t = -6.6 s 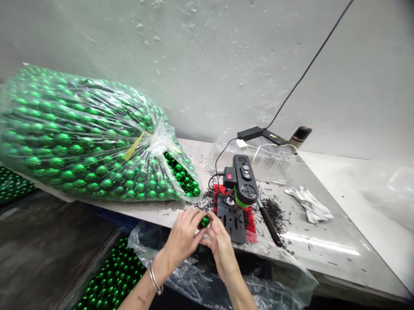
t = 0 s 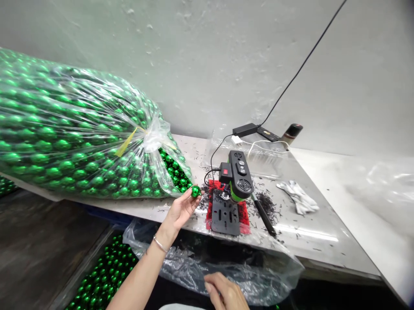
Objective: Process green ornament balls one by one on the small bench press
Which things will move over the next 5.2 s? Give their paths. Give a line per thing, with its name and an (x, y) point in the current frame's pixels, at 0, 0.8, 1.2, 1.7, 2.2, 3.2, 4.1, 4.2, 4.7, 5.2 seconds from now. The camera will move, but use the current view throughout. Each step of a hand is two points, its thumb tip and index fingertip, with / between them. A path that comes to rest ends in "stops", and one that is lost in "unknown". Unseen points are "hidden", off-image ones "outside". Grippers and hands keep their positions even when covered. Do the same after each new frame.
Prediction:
shiny green ornament ball: (195, 191) (226, 211) (228, 212) (227, 212) (227, 212) (221, 252) hidden hidden hidden hidden
shiny green ornament ball: hidden hidden hidden hidden hidden hidden (184, 179) (191, 188) (226, 209) (229, 211)
black press lever handle: (265, 218) (265, 218) (265, 218) (262, 229) (251, 233) (263, 226) (260, 228) stops
left hand: (193, 190)/(196, 188) (228, 217)/(225, 205) (230, 218)/(228, 207) (231, 217)/(228, 207) (229, 216)/(227, 207) (223, 257)/(224, 239) (189, 179)/(186, 171) (192, 188)/(191, 182) (226, 213)/(224, 204) (228, 216)/(225, 206)
right hand: (207, 285)/(202, 283) (245, 271)/(237, 264) (258, 226)/(269, 208) (255, 216)/(248, 224) (249, 226)/(240, 229) (258, 209)/(252, 223) (255, 213)/(250, 227) (255, 213)/(250, 227) (255, 212)/(249, 225) (255, 216)/(247, 226)

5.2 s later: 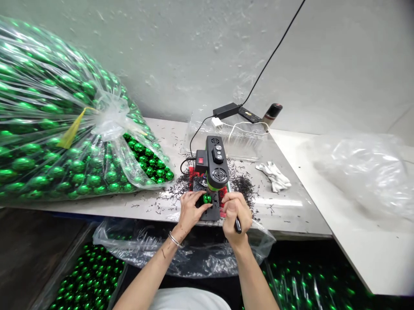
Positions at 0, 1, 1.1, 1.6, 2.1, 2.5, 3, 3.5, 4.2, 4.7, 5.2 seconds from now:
shiny green ornament ball: (208, 199) (207, 200) (206, 200) (189, 246) hidden hidden hidden hidden hidden hidden hidden
shiny green ornament ball: hidden hidden hidden hidden (163, 173) (189, 193) (205, 198) (209, 197) (208, 197) (190, 243) hidden
left hand: (209, 202)/(206, 193) (210, 202)/(208, 193) (209, 203)/(207, 194) (171, 181)/(174, 174) (173, 174)/(169, 166) (190, 190)/(190, 184) (206, 201)/(205, 192) (209, 201)/(208, 193) (210, 201)/(208, 193) (185, 204)/(183, 189) (155, 170)/(159, 162)

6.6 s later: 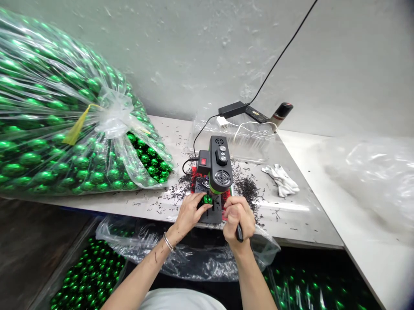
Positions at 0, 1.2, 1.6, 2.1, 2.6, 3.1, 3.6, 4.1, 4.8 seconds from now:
shiny green ornament ball: (208, 200) (208, 200) (207, 205) (184, 262) hidden hidden hidden hidden hidden
shiny green ornament ball: hidden hidden hidden hidden (179, 182) (202, 197) (209, 200) (210, 202) (205, 234)
black press lever handle: (237, 224) (230, 225) (246, 218) (241, 220) (242, 220) (247, 215) (244, 222) (231, 226) (242, 223)
left hand: (210, 203)/(208, 195) (212, 204)/(210, 196) (213, 207)/(210, 197) (169, 168)/(170, 165) (178, 177)/(180, 180) (206, 198)/(203, 191) (209, 204)/(209, 195) (210, 205)/(209, 196) (205, 242)/(204, 216)
right hand: (233, 208)/(225, 219) (228, 217)/(220, 220) (238, 200)/(233, 217) (235, 202)/(230, 218) (236, 201)/(229, 218) (239, 195)/(234, 213) (236, 201)/(230, 217) (229, 216)/(221, 220) (236, 203)/(230, 218)

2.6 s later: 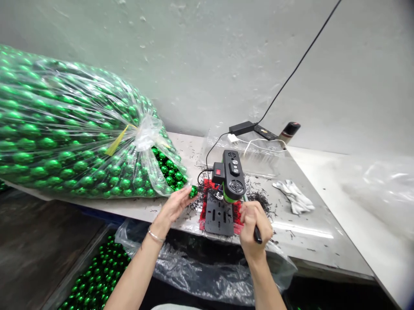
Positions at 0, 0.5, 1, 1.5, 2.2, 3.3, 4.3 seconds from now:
shiny green ornament ball: (193, 191) (214, 207) (220, 212) (221, 213) (218, 244) hidden hidden
shiny green ornament ball: hidden hidden hidden hidden hidden (183, 180) (222, 209)
black press lever handle: (254, 227) (259, 222) (256, 228) (244, 235) (254, 230) (252, 230) (249, 234)
left hand: (192, 186)/(194, 190) (217, 209)/(214, 202) (221, 216)/(220, 206) (221, 217)/(220, 207) (217, 253)/(216, 226) (183, 180)/(183, 180) (222, 215)/(220, 207)
right hand: (248, 210)/(242, 225) (251, 203)/(247, 220) (248, 209)/(243, 224) (242, 225)/(233, 229) (248, 211)/(243, 225) (247, 213)/(241, 226) (245, 219)/(237, 228)

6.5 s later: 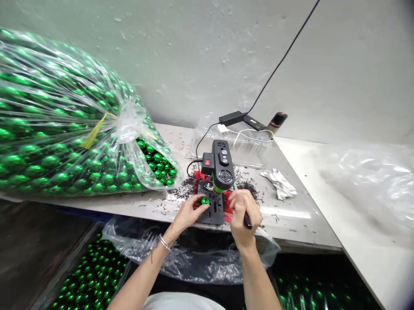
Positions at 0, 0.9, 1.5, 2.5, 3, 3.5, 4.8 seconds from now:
shiny green ornament ball: hidden hidden hidden hidden (170, 174) (202, 198) (212, 202)
black press lever handle: (245, 215) (236, 223) (230, 222) (242, 216) (241, 216) (241, 218) (231, 223)
left hand: (208, 205)/(207, 198) (215, 208)/(214, 197) (216, 208)/(213, 197) (173, 182)/(175, 176) (174, 172)/(175, 169) (205, 195)/(204, 189) (214, 206)/(212, 197)
right hand: (240, 197)/(231, 211) (234, 209)/(226, 216) (229, 214)/(221, 219) (237, 199)/(231, 213) (237, 201)/(230, 214) (236, 202)/(229, 215) (232, 215)/(222, 218)

